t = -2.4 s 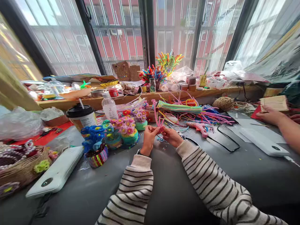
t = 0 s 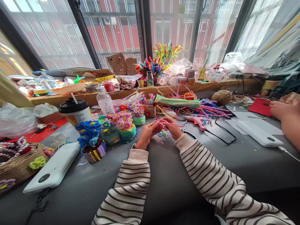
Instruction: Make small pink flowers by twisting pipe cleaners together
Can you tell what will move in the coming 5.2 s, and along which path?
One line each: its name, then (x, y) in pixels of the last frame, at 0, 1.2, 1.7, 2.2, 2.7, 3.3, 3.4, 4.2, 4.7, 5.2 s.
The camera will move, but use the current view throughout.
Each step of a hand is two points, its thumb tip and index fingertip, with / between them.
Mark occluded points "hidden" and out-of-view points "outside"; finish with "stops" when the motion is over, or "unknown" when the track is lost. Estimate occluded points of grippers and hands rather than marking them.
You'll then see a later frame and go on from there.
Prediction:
pink pipe cleaner flower: (162, 125) (157, 119) (159, 119) (158, 119) (155, 118) (159, 119) stops
left hand: (159, 123)/(161, 124) (158, 123)/(158, 123) (158, 124)/(158, 123) (158, 123)/(157, 122) (155, 122)/(154, 121) (159, 124)/(156, 123) stops
right hand: (161, 121)/(161, 122) (161, 121)/(160, 122) (163, 119)/(161, 119) (161, 121)/(160, 121) (170, 114)/(169, 117) (163, 119)/(162, 119) (163, 119)/(163, 120) (161, 121)/(163, 122) (161, 122)/(159, 121) (161, 124)/(160, 125)

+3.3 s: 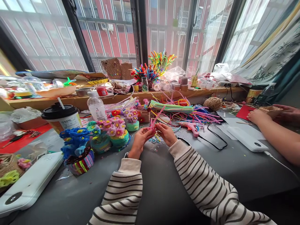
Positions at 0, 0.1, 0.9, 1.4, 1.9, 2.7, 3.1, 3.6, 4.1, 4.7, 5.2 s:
right hand: (157, 125)/(156, 126) (157, 126)/(157, 126) (155, 128)/(158, 129) (156, 129)/(154, 128) (156, 130)/(154, 131) (155, 128)/(155, 129) (156, 129)/(154, 128) (155, 130)/(153, 130) (154, 130)/(153, 131) (154, 130)/(155, 132) (155, 129)/(155, 130)

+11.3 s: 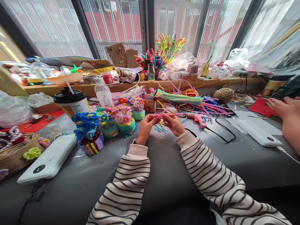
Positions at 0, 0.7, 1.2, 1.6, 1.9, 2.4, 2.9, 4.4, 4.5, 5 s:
left hand: (160, 118)/(158, 117) (151, 113)/(152, 113) (159, 118)/(159, 118) (160, 119)/(159, 118) (159, 118)/(158, 117) (158, 118)/(157, 117) (160, 119)/(151, 118) stops
right hand: (165, 115)/(164, 116) (179, 106)/(172, 111) (164, 116)/(161, 117) (165, 114)/(162, 117) (165, 115)/(162, 116) (163, 117)/(165, 119) (161, 118)/(161, 118) (161, 118)/(160, 119) (161, 118)/(160, 120) (161, 118)/(162, 121)

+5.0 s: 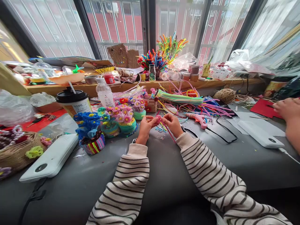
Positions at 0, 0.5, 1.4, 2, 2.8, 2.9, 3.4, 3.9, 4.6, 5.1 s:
left hand: (158, 118)/(152, 118) (157, 119)/(151, 119) (160, 119)/(153, 118) (160, 119)/(153, 117) (158, 119)/(150, 117) (159, 119)/(150, 117) (160, 120)/(159, 120) (159, 119)/(150, 116) stops

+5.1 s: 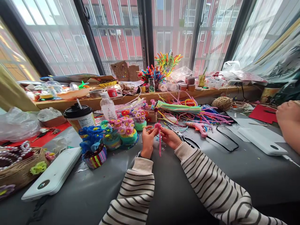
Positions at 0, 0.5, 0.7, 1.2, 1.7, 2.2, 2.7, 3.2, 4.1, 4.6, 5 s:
left hand: (157, 127)/(151, 127) (157, 128)/(156, 125) (157, 128)/(156, 127) (157, 128)/(157, 127) (157, 128)/(156, 126) (160, 129)/(159, 127) stops
right hand: (161, 127)/(159, 128) (158, 131)/(159, 133) (159, 131)/(160, 133) (160, 131)/(161, 133) (164, 126)/(164, 124) (161, 128)/(162, 129) stops

